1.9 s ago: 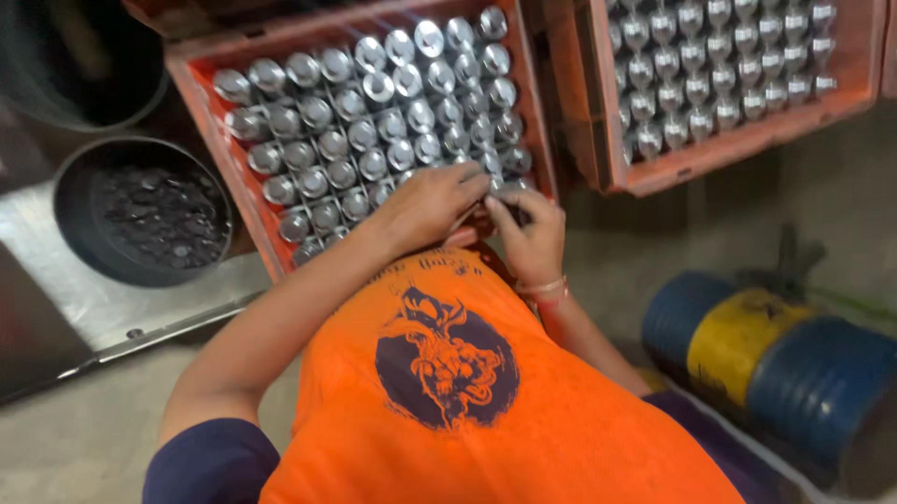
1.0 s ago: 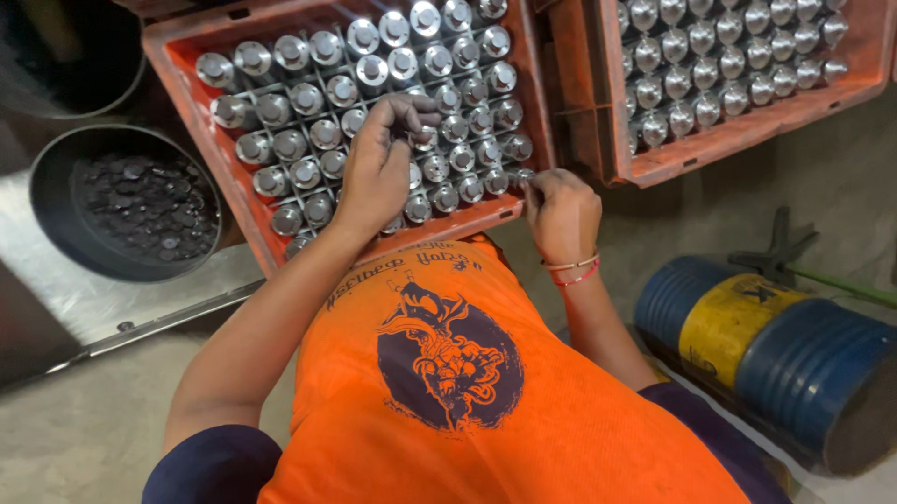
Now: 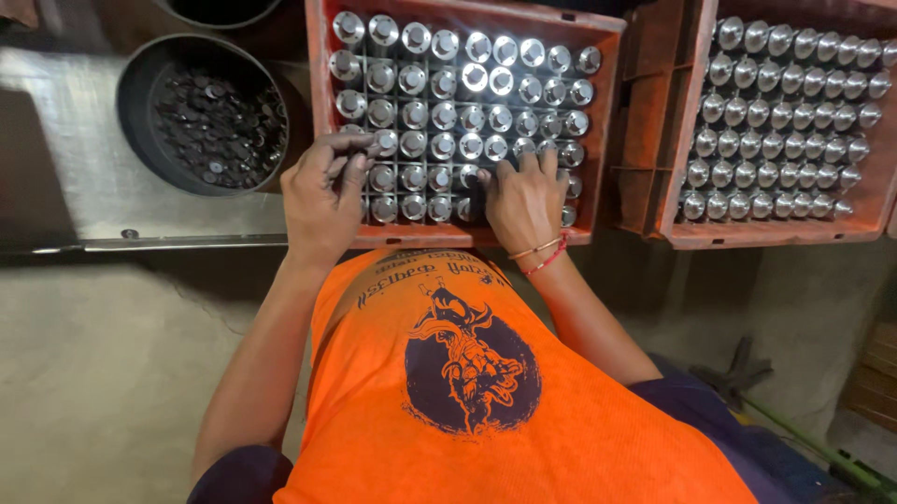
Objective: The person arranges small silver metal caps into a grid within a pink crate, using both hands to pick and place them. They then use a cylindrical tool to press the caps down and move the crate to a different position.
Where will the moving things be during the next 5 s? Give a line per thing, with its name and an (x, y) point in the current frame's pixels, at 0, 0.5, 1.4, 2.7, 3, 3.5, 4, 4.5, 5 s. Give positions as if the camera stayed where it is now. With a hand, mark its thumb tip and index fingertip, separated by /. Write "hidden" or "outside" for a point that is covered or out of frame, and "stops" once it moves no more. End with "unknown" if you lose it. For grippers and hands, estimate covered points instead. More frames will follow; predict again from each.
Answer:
cream cylindrical pressing tool: hidden hidden hidden hidden (295, 101) (371, 183) (408, 176) (370, 140) (357, 78)
left hand: (360, 155)/(364, 140) (247, 146)/(253, 132) (194, 124)/(178, 103) outside (277, 101)/(283, 71) (368, 217)/(346, 177) (311, 201)/(309, 186) (327, 194)/(324, 177) (336, 192)/(325, 177)
right hand: (483, 176)/(503, 182) (481, 155)/(494, 167) (307, 160)/(303, 147) (447, 188)/(484, 156) (422, 179)/(447, 124) (391, 141)/(363, 143) (370, 205)/(358, 158) (379, 151)/(367, 112) (365, 76)/(347, 19)

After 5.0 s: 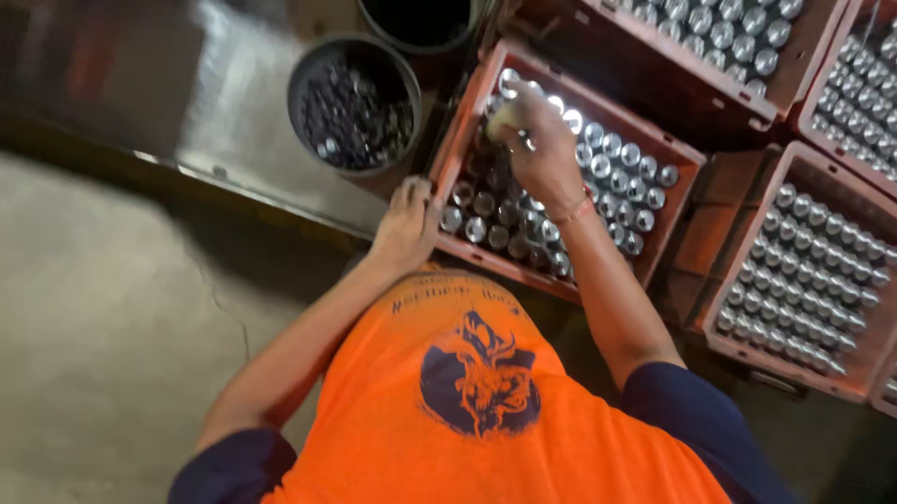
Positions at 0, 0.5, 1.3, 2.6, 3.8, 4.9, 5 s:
cream cylindrical pressing tool: (507, 123) (523, 78) (524, 148) (544, 221) (583, 103) (579, 202) (582, 220)
right hand: (510, 124)/(527, 81) (520, 89)/(540, 34) (523, 157)/(537, 118) (528, 233)/(546, 207) (574, 107)/(606, 67) (566, 210)/(600, 180) (561, 223)/(578, 203)

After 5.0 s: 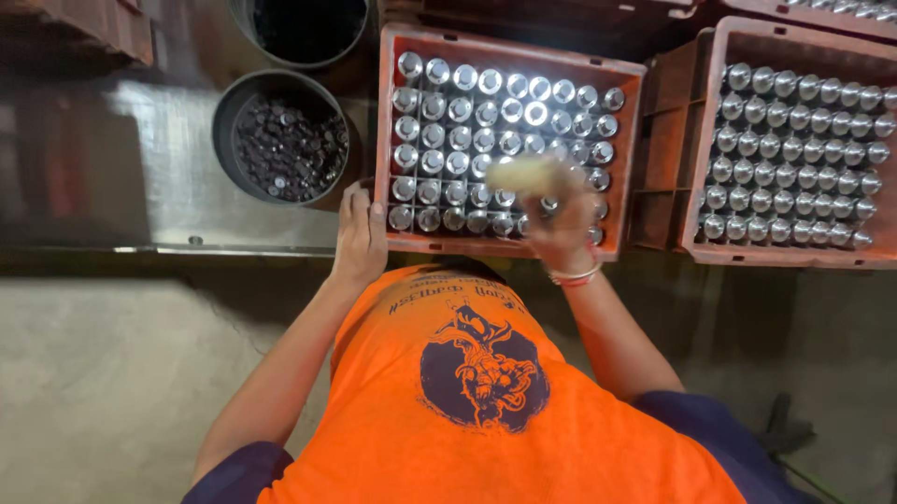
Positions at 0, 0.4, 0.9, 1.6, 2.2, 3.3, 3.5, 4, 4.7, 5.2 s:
cream cylindrical pressing tool: (524, 175) (498, 222) (522, 199) (573, 92) (558, 80) (545, 199) (631, 199) (627, 218) (616, 217) (615, 214)
left hand: (376, 206)/(372, 187) (375, 209)/(372, 190) (370, 210)/(367, 188) (368, 207)/(366, 186) (370, 207)/(371, 185) (372, 210)/(366, 187) (375, 196)/(357, 175) (493, 197)/(520, 184) (505, 213)/(507, 196) (277, 149)/(265, 143)
right hand: (508, 184)/(510, 161) (494, 239)/(495, 217) (526, 208)/(533, 179) (542, 112)/(548, 85) (569, 82)/(597, 32) (552, 203)/(567, 165) (621, 209)/(676, 183) (615, 226)/(661, 217) (598, 224)/(640, 213) (603, 221)/(646, 210)

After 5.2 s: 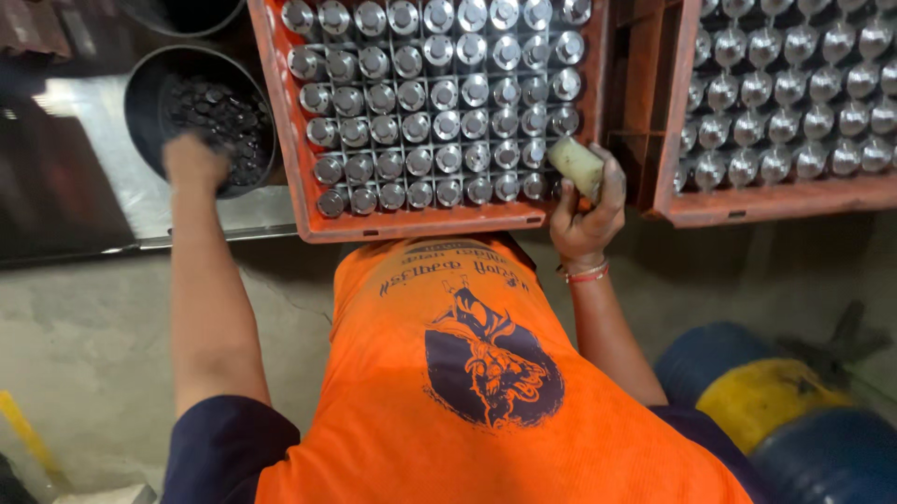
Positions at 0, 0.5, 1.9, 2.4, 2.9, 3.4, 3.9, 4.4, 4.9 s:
cream cylindrical pressing tool: (579, 167) (580, 167) (577, 167) (576, 167) (528, 174) (514, 200) (562, 178) (544, 95) outside
left hand: (213, 130)/(200, 126) (219, 127)/(214, 130) (475, 151)/(490, 141) (461, 194)/(478, 168) (399, 168)/(417, 113) (312, 147)/(246, 92) (309, 144)/(244, 87) (306, 141)/(243, 91) (303, 139)/(240, 87)
right hand: (569, 174)/(612, 160) (571, 172)/(620, 159) (565, 174)/(611, 161) (566, 174)/(613, 160) (527, 187)/(585, 144) (481, 206)/(494, 178) (542, 188)/(555, 162) (530, 110)/(567, 59) (539, 13)/outside

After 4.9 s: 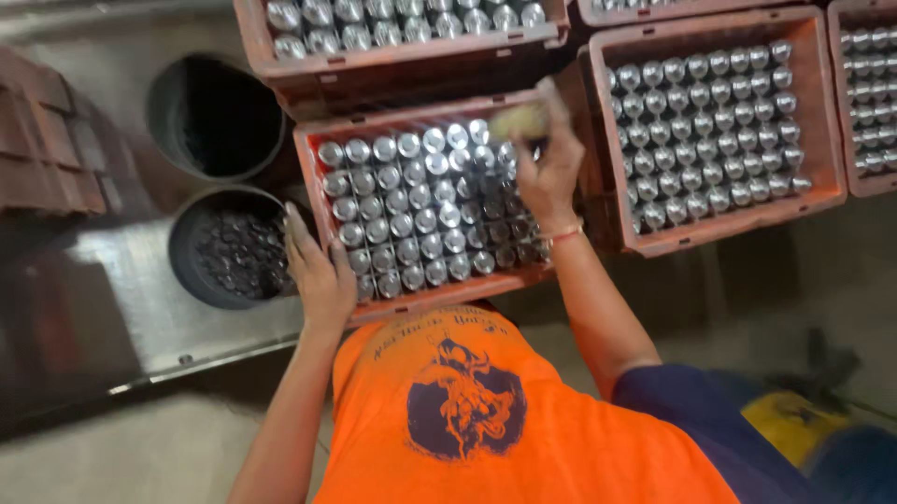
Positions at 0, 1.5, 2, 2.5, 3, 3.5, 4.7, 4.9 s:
cream cylindrical pressing tool: (519, 123) (533, 223) (587, 262) (559, 222) (541, 169) (540, 115) (216, 234) (185, 208)
left hand: (338, 244)/(291, 211) (335, 247)/(294, 212) (334, 247)/(291, 212) (335, 247)/(293, 212) (337, 242)/(297, 210) (340, 240)/(299, 209) (234, 249)/(189, 227) (268, 237)/(243, 214)
right hand: (512, 133)/(537, 88) (553, 228)/(581, 196) (571, 264)/(597, 245) (556, 224)/(588, 195) (541, 173)/(566, 131) (540, 119)/(561, 77) (462, 245)/(472, 228) (470, 247)/(479, 234)

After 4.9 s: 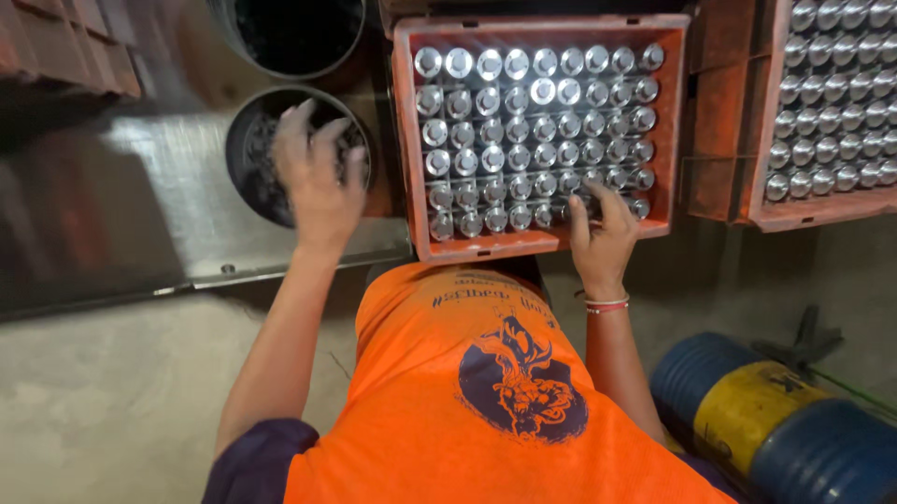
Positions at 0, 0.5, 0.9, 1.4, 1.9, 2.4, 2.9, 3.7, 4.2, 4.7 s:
pink crate of silver metal parts: (538, 137) (538, 137) (538, 137) (538, 137) (538, 137) (538, 137) (544, 137) (501, 155) (489, 169) (454, 201)
cream cylindrical pressing tool: (254, 105) outside stops
round dark container of small caps: (299, 157) (299, 157) (299, 157) (299, 132) outside outside stops
left hand: (358, 155)/(338, 125) (445, 170)/(410, 172) (439, 163)/(412, 172) (299, 182)/(271, 175) (132, 17)/(115, 13) (241, 21)/(223, 26) (437, 201)/(409, 186) (389, 204)/(357, 208) (379, 207)/(349, 202) (333, 225)/(312, 219)
right hand: (575, 196)/(587, 182) (632, 178)/(637, 171) (619, 183)/(623, 175) (604, 196)/(613, 189) (614, 194)/(614, 186) (614, 202)/(619, 194) (578, 244)/(597, 219) (617, 135)/(655, 130) (592, 136)/(596, 157) (582, 188)/(570, 199)

